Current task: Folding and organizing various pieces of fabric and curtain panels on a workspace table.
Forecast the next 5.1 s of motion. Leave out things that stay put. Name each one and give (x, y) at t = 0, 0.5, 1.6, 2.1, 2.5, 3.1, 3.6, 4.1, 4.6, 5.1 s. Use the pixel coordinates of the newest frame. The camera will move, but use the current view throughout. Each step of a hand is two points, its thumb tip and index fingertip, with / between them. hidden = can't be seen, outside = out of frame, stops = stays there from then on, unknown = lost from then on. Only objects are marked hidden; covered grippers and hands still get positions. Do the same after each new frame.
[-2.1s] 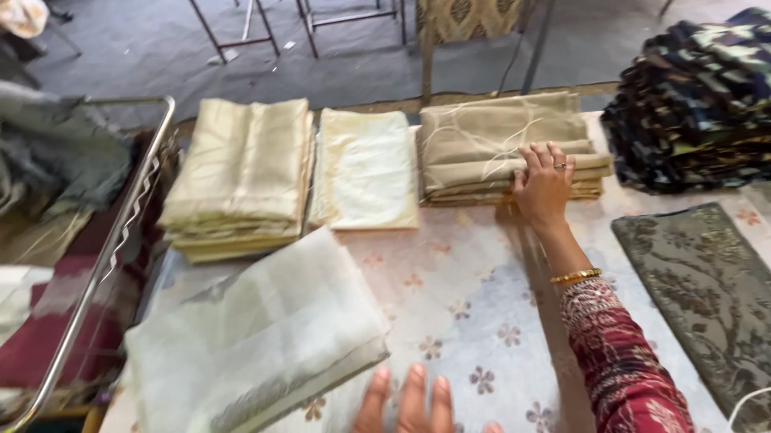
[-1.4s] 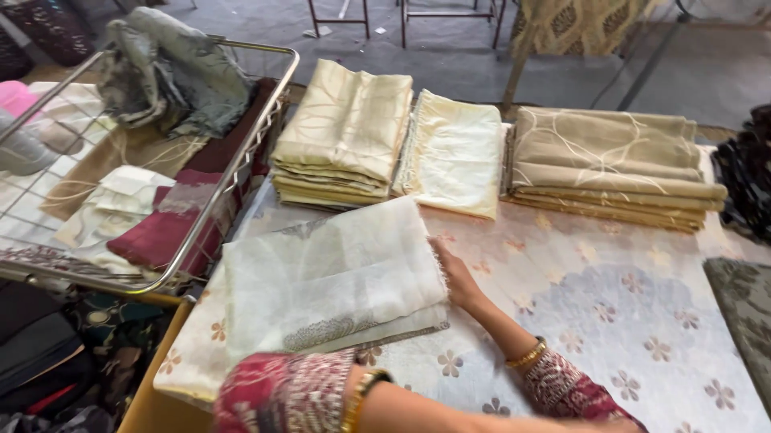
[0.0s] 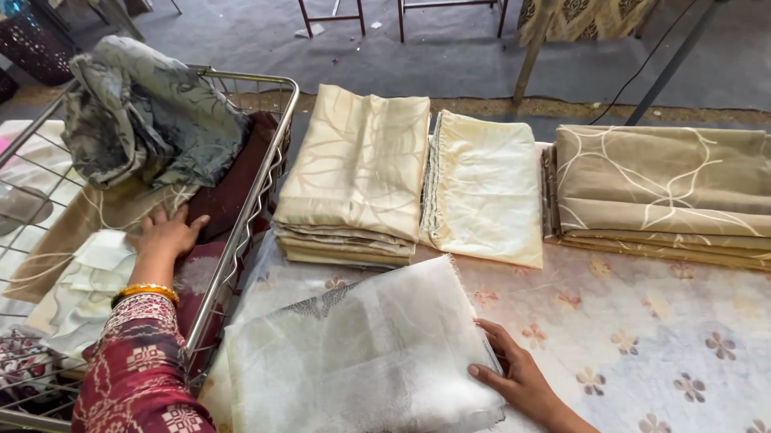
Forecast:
tan cloth with white loop pattern: (102, 219) (96, 152) outside outside outside (712, 430) (699, 421) (696, 422) (698, 431) outside
folded white sheer fabric: (361, 355) (364, 366) (398, 326) stops
left hand: (205, 217)/(182, 203) (48, 170)/(47, 153) outside outside (704, 396)/(749, 407) (692, 412)/(705, 370) outside/(695, 388) (635, 343)/(639, 324) (610, 344)/(610, 303) (675, 295)/(689, 244)
right hand: (470, 369)/(471, 322) (469, 369)/(470, 328) outside outside outside (702, 431)/(704, 369) (681, 401)/(687, 350) outside outside outside

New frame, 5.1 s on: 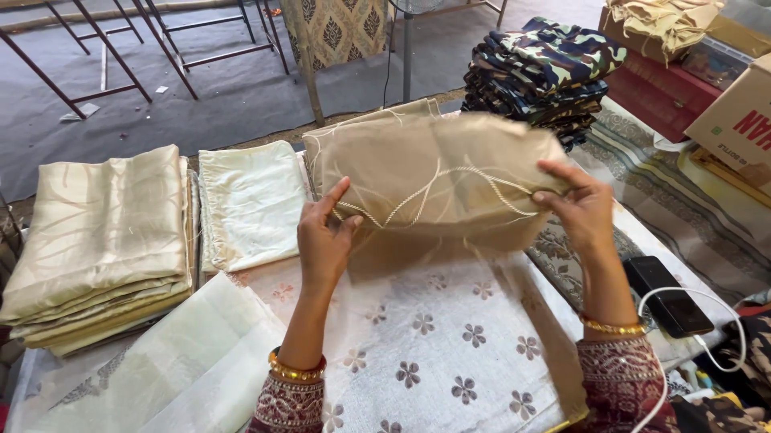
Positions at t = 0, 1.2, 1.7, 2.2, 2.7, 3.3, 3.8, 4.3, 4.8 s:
tan cloth with white loop pattern: (440, 180) (441, 290) (437, 287) (454, 288) (430, 279) (437, 282) (443, 298) stops
left hand: (361, 224)/(347, 185) (368, 338)/(372, 321) (379, 362)/(396, 317) (366, 305)/(366, 296) (362, 282)/(348, 255) (370, 289)/(367, 268) (386, 291)/(379, 264) (412, 278)/(410, 250) (384, 270)/(351, 253)
right hand: (531, 201)/(536, 169) (521, 325)/(528, 295) (515, 335)/(492, 312) (539, 283)/(535, 268) (486, 251)/(505, 210) (505, 278)/(515, 235) (497, 267)/(493, 235) (452, 262)/(454, 232) (481, 257)/(495, 240)

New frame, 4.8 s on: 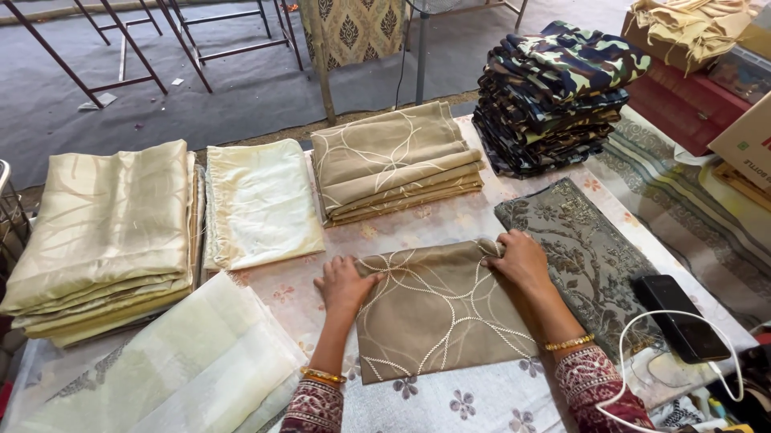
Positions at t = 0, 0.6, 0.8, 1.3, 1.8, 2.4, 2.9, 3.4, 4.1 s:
tan cloth with white loop pattern: (441, 310) (448, 309) (449, 302) (407, 150) (391, 135) stops
left hand: (385, 275)/(351, 257) (377, 306)/(372, 269) (379, 298)/(373, 254) (336, 170)/(325, 124) (328, 158)/(318, 133) (377, 144)/(371, 125) (381, 155)/(365, 133) (372, 159)/(353, 140) (14, 354)/outside
right hand: (484, 265)/(500, 248) (513, 308)/(495, 259) (511, 289)/(493, 254) (474, 140)/(468, 111) (447, 125)/(439, 107) (381, 145)/(381, 119) (397, 146)/(407, 122) (402, 145)/(412, 122) (265, 308)/(269, 273)

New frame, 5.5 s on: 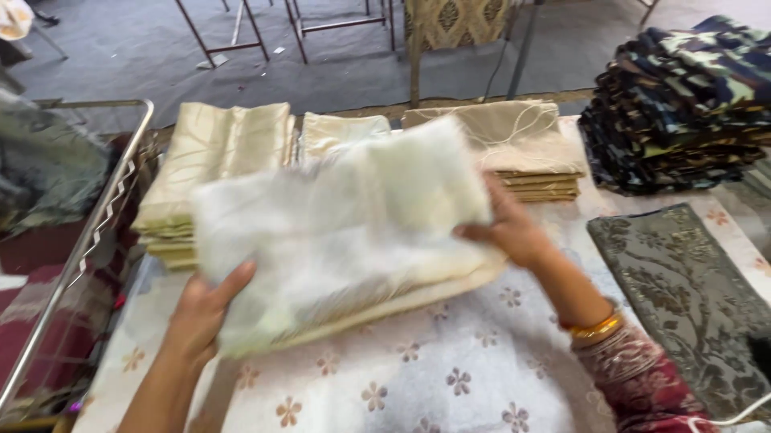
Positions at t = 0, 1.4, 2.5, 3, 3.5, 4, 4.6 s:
folded white sheer fabric: (349, 235) (486, 130) (494, 121) stops
left hand: (249, 268)/(253, 255) (418, 127)/(401, 115) unknown
right hand: (456, 235)/(461, 170) (568, 130)/(602, 95) (522, 226)/(544, 194) (504, 231)/(515, 197) (463, 267)/(457, 247) (467, 276)/(460, 250) (462, 278)/(455, 252)

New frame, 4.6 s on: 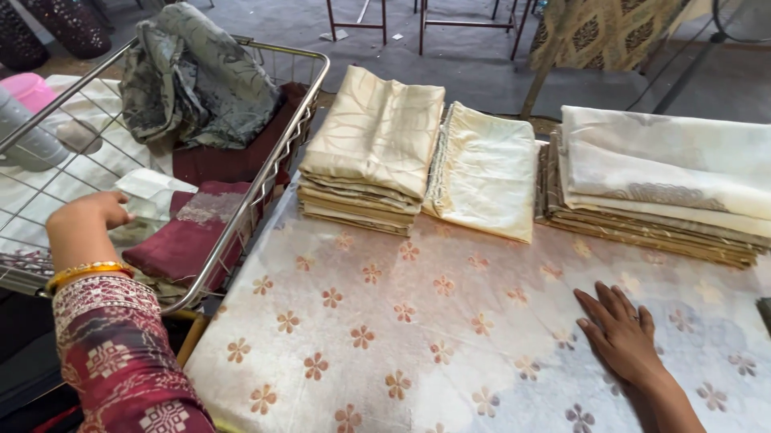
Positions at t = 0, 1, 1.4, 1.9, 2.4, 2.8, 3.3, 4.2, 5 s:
dark gray floral fabric: (199, 82) (199, 82) (200, 75) (197, 113) (208, 86) (462, 199) (504, 293) (515, 300) (520, 300)
left hand: (137, 218)/(129, 200) (263, 157)/(247, 143) (205, 91)/(190, 90) (156, 67)/(128, 60) (173, 43)/(145, 43) (546, 292)/(577, 263) (572, 318)/(561, 289) (441, 269)/(415, 239) (455, 286)/(444, 254)
right hand: (580, 324)/(578, 293) (570, 312)/(572, 282) (568, 311)/(570, 281) (568, 314)/(571, 284) (564, 308)/(567, 281) (622, 293)/(618, 276) (590, 334)/(630, 275) (601, 337)/(654, 278) (610, 327)/(641, 280)

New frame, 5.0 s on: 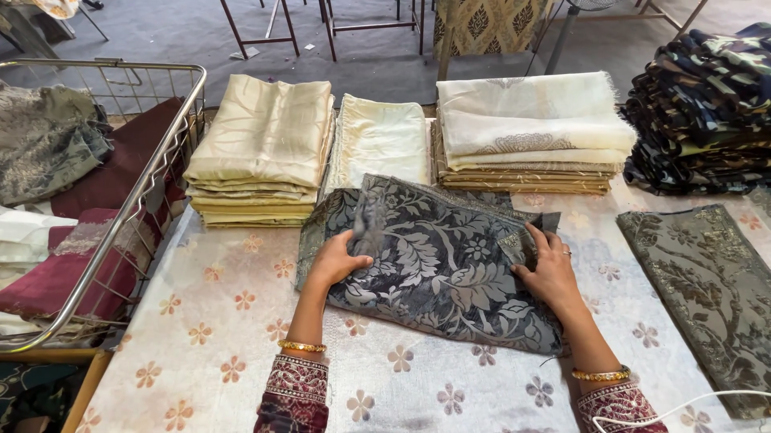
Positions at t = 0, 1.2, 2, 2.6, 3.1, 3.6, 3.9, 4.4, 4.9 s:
dark gray floral fabric: (434, 262) (436, 258) (494, 268) (541, 97) (474, 294) (475, 312) (461, 309) (477, 303) (478, 296)
left hand: (373, 261)/(360, 234) (387, 284)/(401, 266) (358, 244)/(357, 232) (264, 26)/(284, 3) (329, 352)/(339, 352) (323, 406)/(344, 390) (319, 313)/(319, 291) (327, 325)/(335, 315) (302, 385)/(324, 364)
right hand: (513, 269)/(529, 222) (464, 310)/(449, 295) (631, 250)/(646, 233) outside (634, 379)/(614, 362) (656, 430)/(615, 387) (625, 350)/(630, 320) (576, 348)/(573, 315) (345, 417)/(328, 372)

